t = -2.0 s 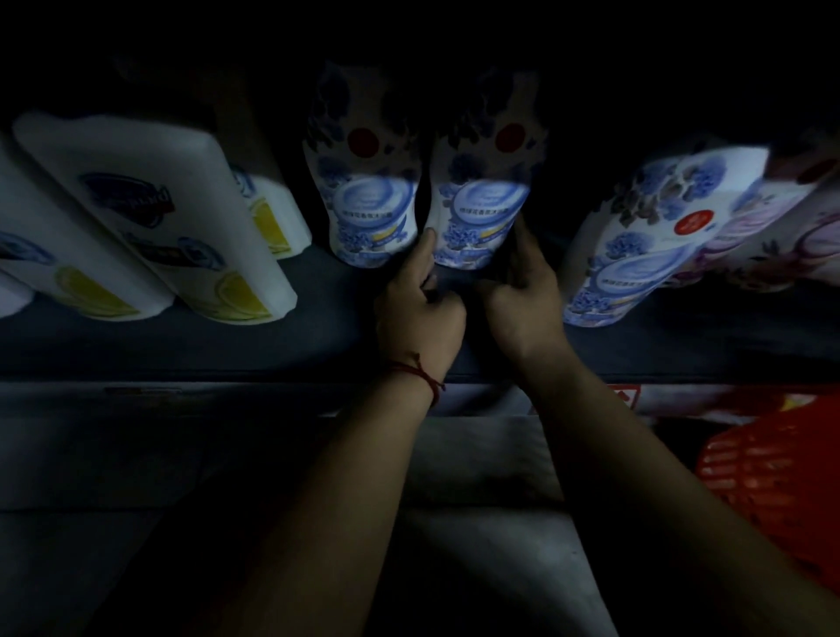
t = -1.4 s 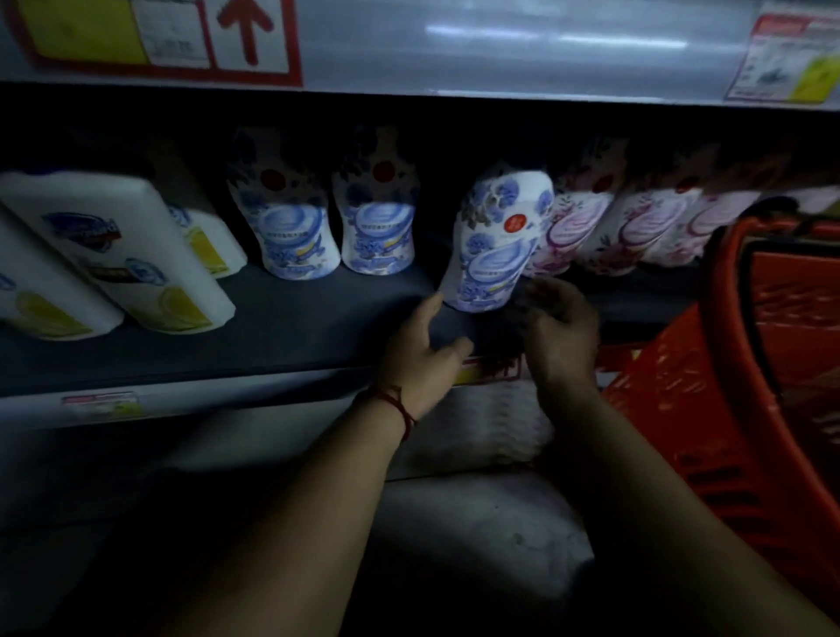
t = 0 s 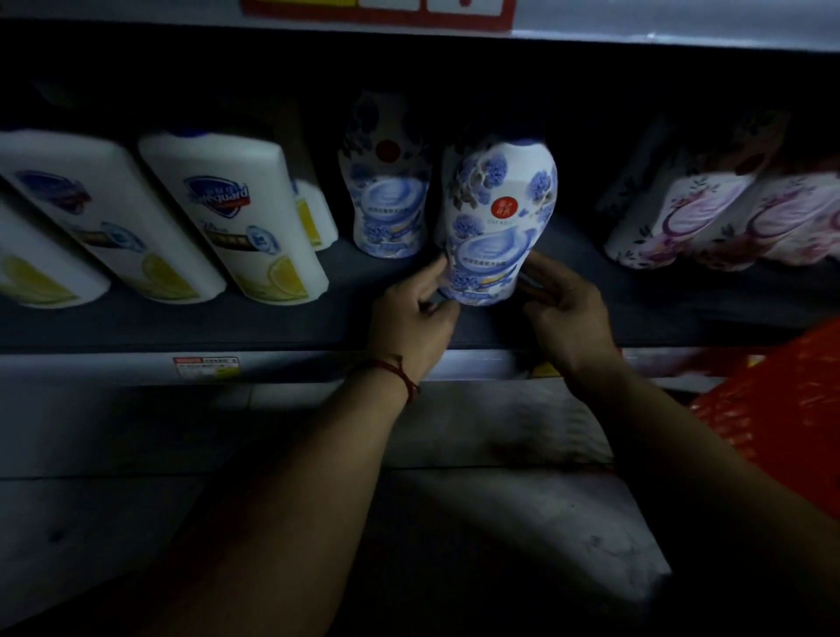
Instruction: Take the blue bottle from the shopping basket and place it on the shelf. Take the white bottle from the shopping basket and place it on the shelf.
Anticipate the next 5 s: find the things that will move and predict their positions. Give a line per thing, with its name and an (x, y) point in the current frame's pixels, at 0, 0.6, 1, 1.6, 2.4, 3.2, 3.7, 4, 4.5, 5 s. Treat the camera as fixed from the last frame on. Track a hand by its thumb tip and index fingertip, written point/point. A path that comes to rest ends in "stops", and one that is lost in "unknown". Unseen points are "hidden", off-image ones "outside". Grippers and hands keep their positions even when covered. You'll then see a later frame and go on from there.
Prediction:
left hand: (451, 304)/(444, 256) (355, 344)/(349, 277) (73, 353)/(90, 260) outside outside (37, 315)/(65, 318) (118, 295)/(119, 241) (110, 294)/(113, 239) (119, 299)/(127, 311) (237, 302)/(245, 269)
right hand: (531, 317)/(513, 259) (431, 357)/(464, 275) (183, 359)/(232, 223) outside (28, 336)/(12, 294) (81, 308)/(86, 287) (150, 313)/(167, 278) (126, 317)/(161, 273) (203, 312)/(210, 293) (264, 294)/(284, 272)

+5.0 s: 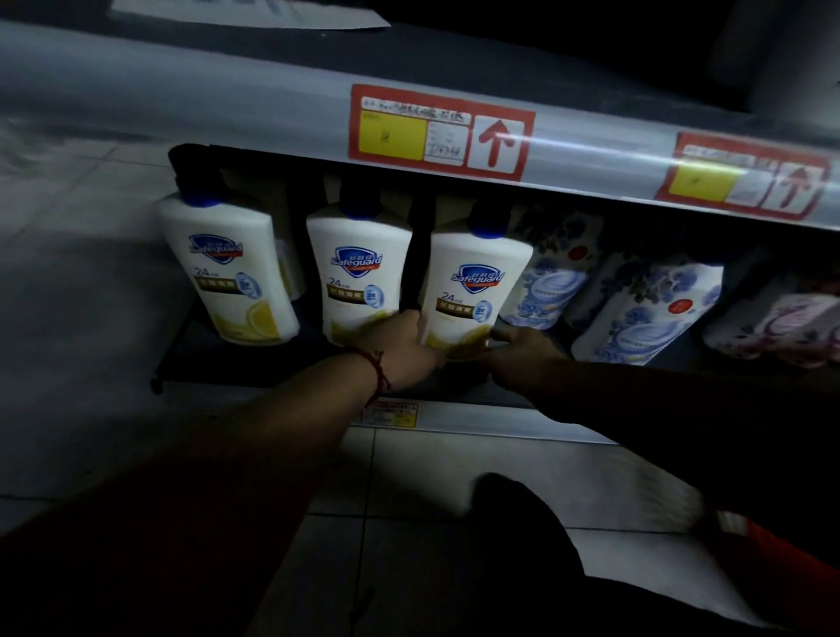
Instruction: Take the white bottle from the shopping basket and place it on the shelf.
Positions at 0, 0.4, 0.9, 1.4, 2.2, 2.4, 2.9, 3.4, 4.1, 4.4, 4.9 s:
left hand: (455, 358)/(439, 330) (440, 347)/(439, 326) (433, 352)/(437, 324) (440, 323)/(428, 315) outside outside outside outside outside/(838, 36) outside outside
right hand: (462, 352)/(467, 335) (471, 351)/(463, 340) (482, 356)/(466, 332) (435, 353)/(431, 300) outside outside outside outside outside outside outside

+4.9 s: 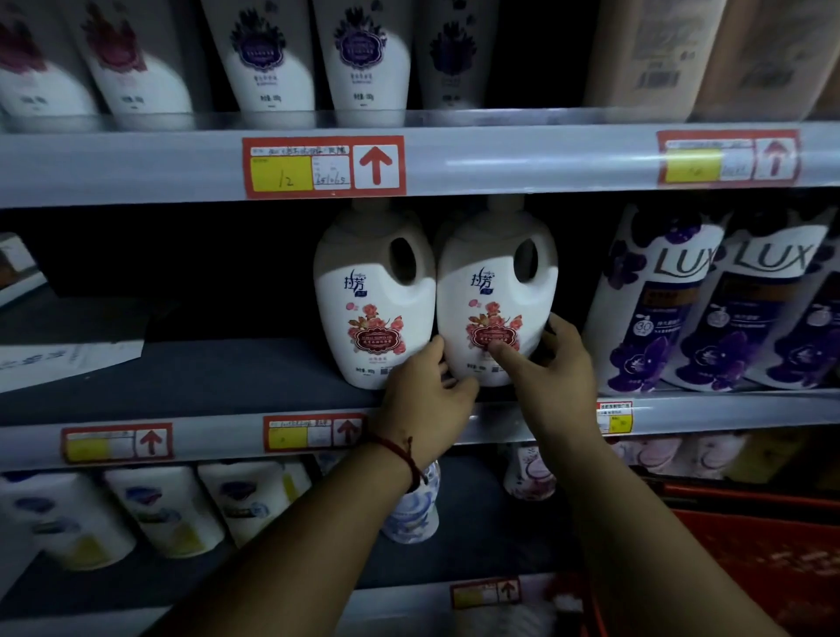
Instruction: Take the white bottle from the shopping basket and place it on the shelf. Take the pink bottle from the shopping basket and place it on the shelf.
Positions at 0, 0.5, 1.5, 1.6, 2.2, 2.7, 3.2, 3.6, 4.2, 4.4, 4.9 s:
pink pump bottle: (654, 50) (654, 50) (654, 50) (654, 50) outside (585, 10) (589, 4) outside (646, 2) outside outside
pink pump bottle: (768, 53) (768, 53) (768, 53) (768, 53) (706, 1) outside outside outside outside outside outside
left hand: (469, 382)/(476, 349) (457, 377)/(462, 346) (668, 79)/(611, 7) (698, 48)/outside (702, 35)/(573, 46) (651, 71)/(581, 48) (665, 66)/(592, 50) (718, 55)/(622, 37) (728, 57)/(653, 47) (751, 52)/(661, 46) (788, 25)/(662, 48)
right hand: (491, 343)/(525, 311) (493, 348)/(517, 328) (757, 119)/(809, 15) (800, 64)/outside (724, 36)/outside (714, 59)/outside (660, 66)/(756, 32) (711, 54)/(832, 17) outside outside outside

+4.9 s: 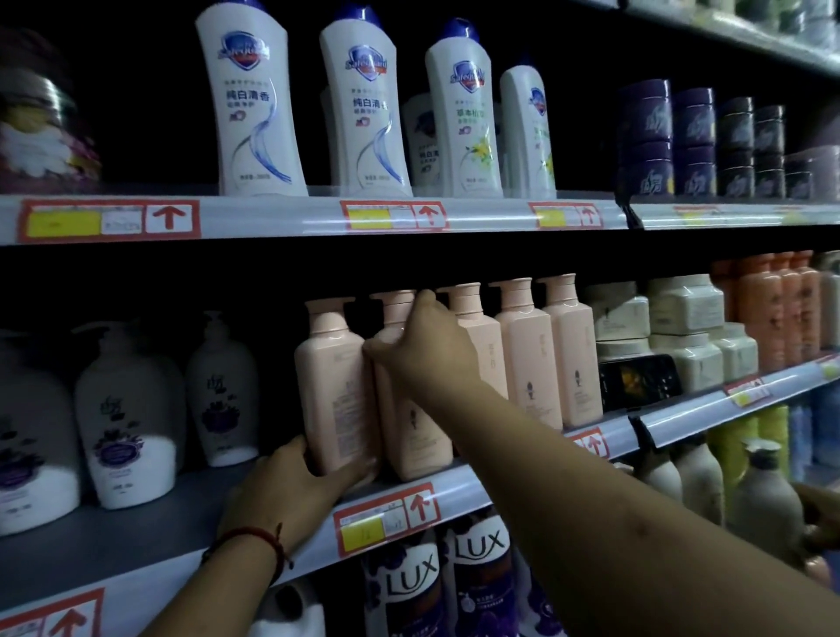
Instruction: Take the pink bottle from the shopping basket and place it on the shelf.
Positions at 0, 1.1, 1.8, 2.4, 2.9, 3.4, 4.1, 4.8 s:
pink pump bottle: (336, 394) (340, 396) (304, 401) (304, 403) (331, 400) (343, 399) stops
pink pump bottle: (412, 390) (396, 394) (371, 398) (371, 398) (371, 398) (371, 398) (402, 392) (414, 386)
left hand: (378, 452)/(339, 438) (358, 467)/(331, 440) (317, 439)/(279, 426) (313, 447)/(292, 420) (341, 473)/(320, 451) (354, 479)/(324, 454) (354, 478)/(327, 463) (356, 479)/(339, 463)
right hand: (372, 337)/(413, 310) (374, 354)/(411, 318) (261, 372)/(318, 330) (286, 353)/(319, 337) (290, 343)/(341, 326) (320, 318)/(356, 328) (377, 361)/(424, 313) (376, 345)/(414, 326)

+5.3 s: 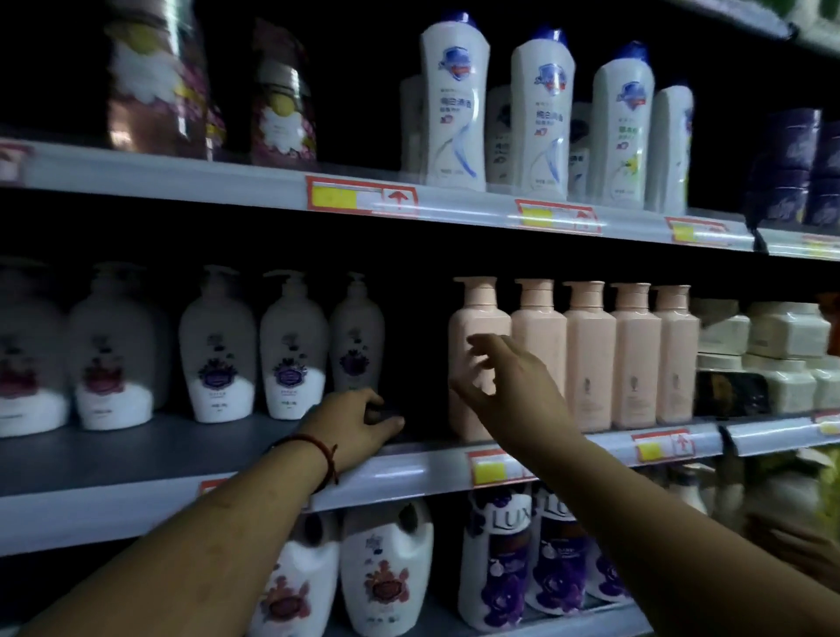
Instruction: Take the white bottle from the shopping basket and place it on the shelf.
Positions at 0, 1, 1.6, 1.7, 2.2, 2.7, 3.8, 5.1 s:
left hand: (408, 416)/(387, 399) (242, 407)/(197, 383) (221, 388)/(184, 379) (230, 396)/(196, 386) (225, 423)/(208, 409) (202, 407)/(199, 396) (229, 404)/(208, 385) (91, 441)/(80, 438)
right hand: (454, 377)/(468, 335) (291, 402)/(311, 399) (289, 399)/(315, 389) (293, 403)/(317, 390) (295, 403)/(314, 392) (293, 404)/(311, 389) (290, 401)/(312, 389) (282, 387)/(320, 396)

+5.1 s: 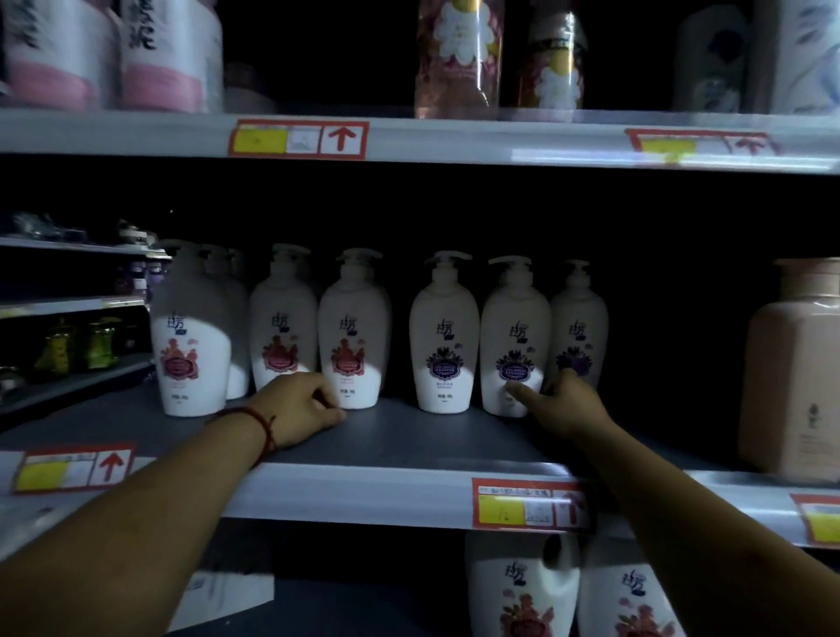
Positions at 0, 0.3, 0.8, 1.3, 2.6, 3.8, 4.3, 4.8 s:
left hand: (342, 417)/(334, 413) (322, 393)/(314, 399) (340, 396)/(335, 396) (327, 385)/(328, 392) (151, 364)/(148, 368) (169, 374)/(158, 381) (171, 376)/(160, 392) (177, 377)/(165, 389)
right hand: (507, 382)/(540, 396) (424, 364)/(458, 392) (336, 373)/(381, 367) (332, 373)/(377, 375) (141, 382)/(215, 387) (254, 378)/(294, 382) (245, 378)/(284, 383) (247, 377)/(283, 379)

